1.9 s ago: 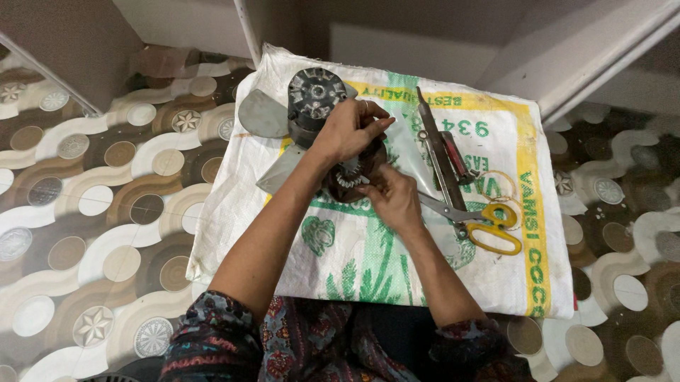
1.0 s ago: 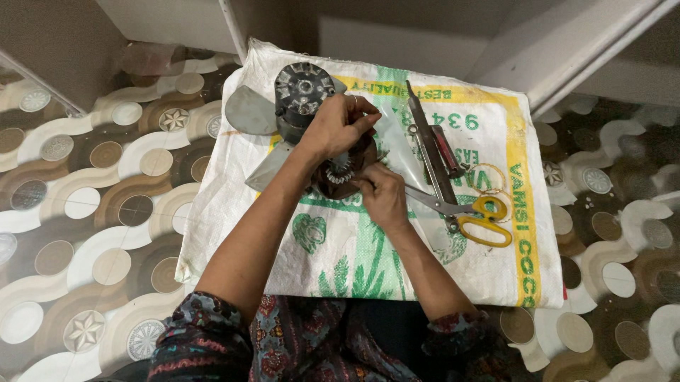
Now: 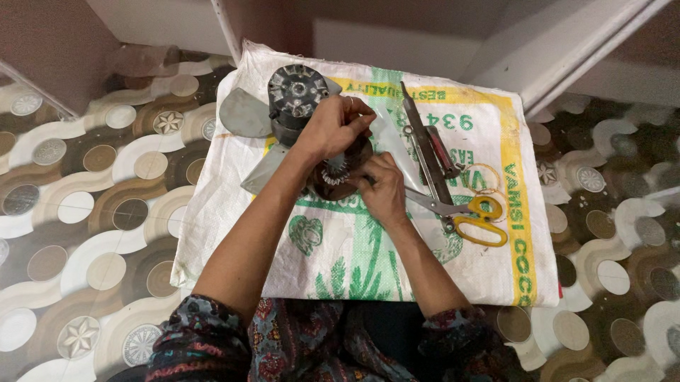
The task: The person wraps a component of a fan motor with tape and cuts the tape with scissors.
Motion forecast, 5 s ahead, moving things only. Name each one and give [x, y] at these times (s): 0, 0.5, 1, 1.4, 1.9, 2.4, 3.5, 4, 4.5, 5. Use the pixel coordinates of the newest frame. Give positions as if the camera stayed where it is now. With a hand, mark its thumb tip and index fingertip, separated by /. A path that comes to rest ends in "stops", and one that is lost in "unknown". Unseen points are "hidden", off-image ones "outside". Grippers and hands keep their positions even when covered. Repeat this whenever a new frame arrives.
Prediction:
left hand: [370, 120]/[370, 117] [368, 119]/[369, 118] [370, 122]/[372, 120] [369, 122]/[371, 120] [372, 123]/[372, 119] [362, 132]/[367, 124] [381, 134]/[360, 139] [380, 135]/[363, 137] [378, 130]/[356, 131] [373, 147]/[340, 138]
right hand: [353, 181]/[355, 176] [354, 181]/[356, 175] [356, 179]/[356, 171] [351, 176]/[370, 162] [351, 176]/[369, 152] [351, 191]/[360, 143] [349, 185]/[357, 143] [351, 192]/[359, 138] [352, 183]/[364, 135] [388, 187]/[394, 174]

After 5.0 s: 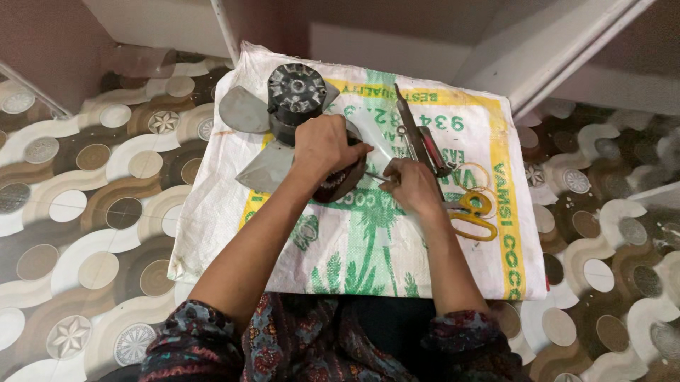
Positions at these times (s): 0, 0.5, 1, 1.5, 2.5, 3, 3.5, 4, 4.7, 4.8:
brown motor stator ring: [338, 174] [336, 171] [343, 163] [343, 165] [337, 166] [341, 164] [343, 163] stops
thin insulation strip: hidden hidden [377, 155] [361, 174] [350, 175] [354, 172] hidden hidden [381, 168] [378, 171]
left hand: [368, 145]/[336, 136] [363, 144]/[331, 134] [375, 138]/[344, 128] [372, 125]/[343, 125] [372, 130]/[341, 125] [372, 128]/[342, 119] [377, 133]/[349, 124] [377, 132]/[349, 120] [390, 145]/[353, 139] [390, 143]/[351, 135]
right hand: [383, 185]/[389, 173] [361, 186]/[361, 168] [386, 168]/[385, 161] [374, 183]/[372, 180] [368, 197]/[360, 191] [362, 184]/[360, 178] [367, 182]/[362, 182] [364, 191]/[358, 186] [394, 174]/[390, 169] [389, 178]/[385, 175]

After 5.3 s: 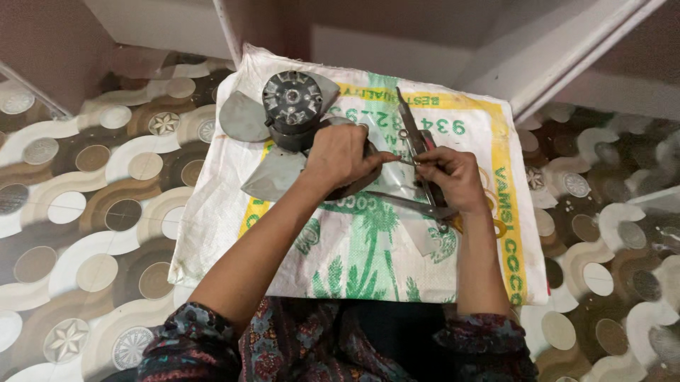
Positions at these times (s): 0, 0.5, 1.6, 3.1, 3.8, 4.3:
brown motor stator ring: [351, 173] [370, 185] [358, 161] [355, 165] stops
thin insulation strip: [405, 161] [398, 153] [375, 183] [362, 187] [366, 183] [367, 183]
left hand: [394, 160]/[356, 151] [366, 199]/[395, 157] [368, 147]/[373, 127] [366, 134]/[362, 125] [359, 139]/[361, 123] [360, 139]/[363, 124]
right hand: [418, 170]/[415, 159] [405, 157]/[403, 154] [389, 193]/[386, 186] [373, 198]/[367, 191] [379, 198]/[372, 197] [379, 192]/[376, 186]

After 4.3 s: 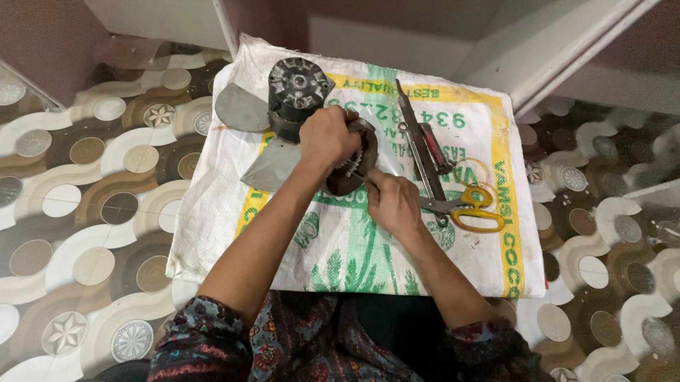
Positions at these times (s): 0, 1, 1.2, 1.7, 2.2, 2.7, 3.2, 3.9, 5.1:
right hand: [372, 184]/[369, 178] [371, 190]/[369, 188] [379, 186]/[377, 182] [380, 182]/[381, 185] [375, 180]/[375, 180] [382, 185]/[368, 174] [381, 185]/[373, 177] [390, 183]/[377, 173] [390, 178]/[377, 169]

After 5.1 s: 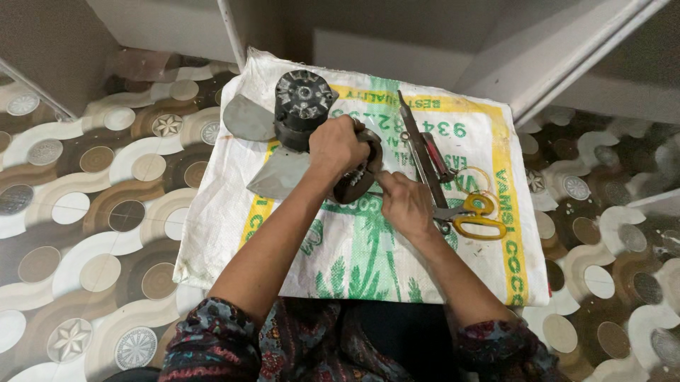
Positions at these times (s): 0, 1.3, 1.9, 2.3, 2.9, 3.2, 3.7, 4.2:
brown motor stator ring: [354, 167] [354, 168] [353, 168] [352, 168] [354, 169] [353, 172] [356, 172] [369, 172]
left hand: [362, 144]/[358, 130] [361, 144]/[354, 131] [358, 143]/[353, 132] [358, 144]/[354, 132] [361, 144]/[358, 131] [372, 141]/[355, 141] [383, 141]/[363, 142] [394, 139]/[386, 136]
right hand: [393, 186]/[379, 177] [396, 182]/[382, 175] [395, 183]/[383, 173] [394, 184]/[381, 171] [394, 178]/[380, 165] [393, 177]/[378, 167] [394, 173]/[389, 175] [399, 160]/[393, 156]

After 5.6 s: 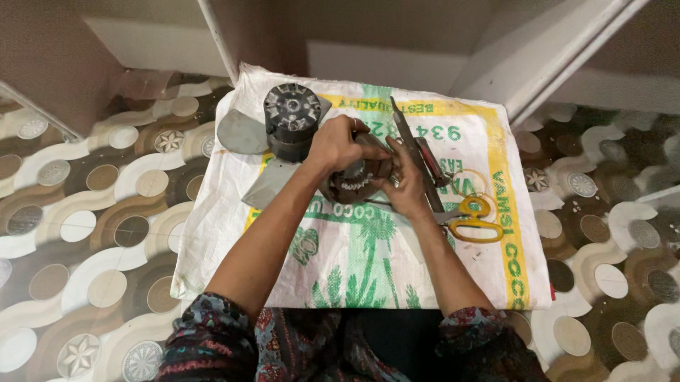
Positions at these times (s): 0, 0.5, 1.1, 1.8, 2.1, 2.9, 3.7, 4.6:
left hand: [377, 154]/[363, 134] [386, 158]/[372, 135] [384, 153]/[366, 136] [384, 150]/[361, 142] [382, 156]/[368, 153] [379, 153]/[373, 153] [373, 153]/[371, 150] [377, 151]/[366, 152]
right hand: [369, 181]/[387, 139] [364, 187]/[375, 140] [367, 182]/[379, 146] [368, 179]/[375, 149] [371, 181]/[378, 146] [368, 181]/[374, 148] [367, 179]/[384, 167] [375, 181]/[373, 174]

